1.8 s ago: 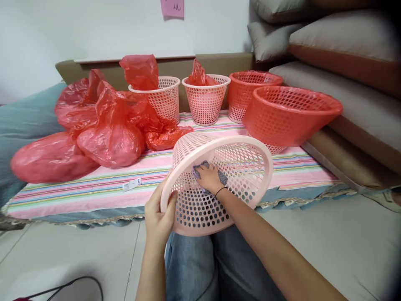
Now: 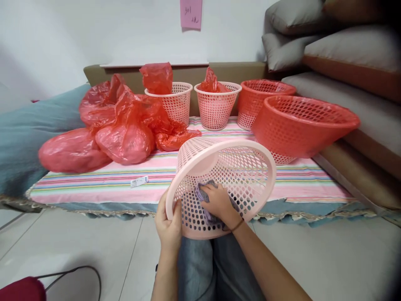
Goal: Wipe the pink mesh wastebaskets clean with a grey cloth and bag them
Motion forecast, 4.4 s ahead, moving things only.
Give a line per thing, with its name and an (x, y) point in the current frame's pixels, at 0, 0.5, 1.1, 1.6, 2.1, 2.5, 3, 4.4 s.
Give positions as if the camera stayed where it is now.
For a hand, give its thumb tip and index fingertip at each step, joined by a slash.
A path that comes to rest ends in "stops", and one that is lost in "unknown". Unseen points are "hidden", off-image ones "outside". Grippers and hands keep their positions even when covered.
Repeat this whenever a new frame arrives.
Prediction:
pink mesh wastebasket: (218, 183) (221, 184) (216, 184) (217, 184) (216, 185) (219, 184) (214, 184) (223, 191)
grey cloth with purple trim: (213, 202) (213, 202) (202, 200) (212, 227) (217, 225) (217, 209) (204, 184) (218, 216)
left hand: (181, 198)/(175, 188) (184, 200)/(178, 189) (181, 208)/(168, 196) (169, 198)/(150, 177) (179, 182)/(180, 168) (183, 182)/(186, 165) (176, 188)/(175, 174) (175, 207)/(172, 196)
right hand: (203, 200)/(200, 187) (207, 194)/(203, 180) (199, 197)/(196, 186) (208, 229)/(202, 208) (212, 241)/(204, 214) (212, 202)/(205, 184) (197, 188)/(197, 177) (210, 221)/(202, 203)

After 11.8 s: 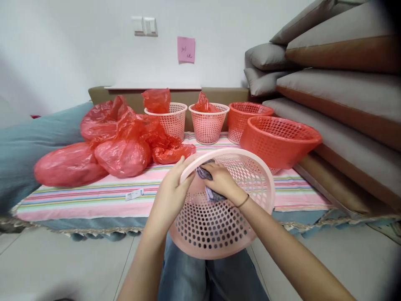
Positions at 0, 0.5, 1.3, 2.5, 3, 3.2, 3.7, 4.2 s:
pink mesh wastebasket: (218, 201) (227, 179) (216, 176) (223, 174) (222, 177) (220, 179) (217, 178) (221, 177)
grey cloth with purple trim: (212, 181) (206, 167) (205, 165) hidden hidden (203, 167) (203, 176) (212, 166)
left hand: (194, 172)/(196, 155) (213, 139)/(210, 138) (196, 138)/(196, 142) (202, 137)/(203, 136) (200, 137)/(201, 136) (200, 138)/(200, 140) (196, 140)/(197, 142) (198, 140)/(199, 143)
right hand: (205, 179)/(199, 168) (198, 171)/(191, 167) (205, 162)/(206, 154) unknown

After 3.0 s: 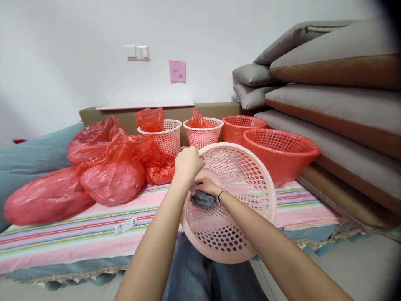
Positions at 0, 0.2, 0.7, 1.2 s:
grey cloth with purple trim: hidden (203, 187) (204, 197) (213, 185)
left hand: (199, 158)/(200, 156) (199, 160)/(199, 160) (195, 162)/(196, 163) (197, 162)/(198, 164)

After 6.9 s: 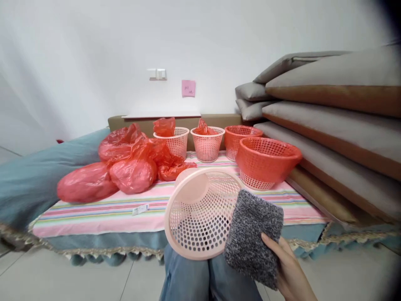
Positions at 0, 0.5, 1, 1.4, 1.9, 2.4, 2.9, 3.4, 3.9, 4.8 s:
pink mesh wastebasket: (202, 210) (202, 210) (205, 201) (204, 202) (205, 205) (208, 204) (203, 201) (202, 207) (202, 205) (197, 205)
grey cloth with purple trim: (253, 237) (262, 223) (264, 191) (205, 178) (246, 194) (221, 169) (236, 169) (233, 178) (238, 213) (239, 230)
right hand: (261, 231)/(257, 222) (269, 220)/(266, 213) (260, 186)/(265, 185) (211, 190)/(204, 175) (243, 184)/(243, 182) (225, 178)/(220, 169) (235, 169)/(233, 164) (230, 182)/(228, 181) (232, 207)/(237, 212) (237, 222)/(234, 220)

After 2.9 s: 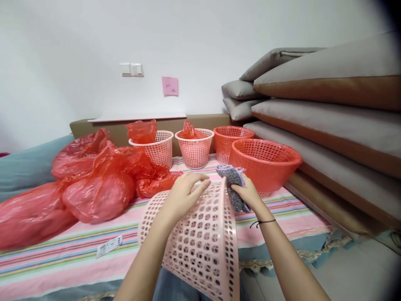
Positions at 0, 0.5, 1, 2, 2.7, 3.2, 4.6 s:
pink mesh wastebasket: (193, 237) (193, 236) (193, 233) (185, 239) (184, 229) (187, 229) (189, 239)
grey cloth with purple trim: (233, 184) (232, 203) (243, 259) (242, 265) outside hidden (232, 221)
left hand: (211, 184)/(213, 184) (214, 181)/(213, 188) (214, 180)/(214, 187) (206, 191)/(211, 189) (208, 183)/(210, 186) (209, 183)/(211, 187) (209, 189)/(211, 196)
right hand: (232, 185)/(228, 177) (229, 210)/(226, 207) (234, 250)/(241, 254) (239, 254)/(234, 249) outside/(242, 281) unknown

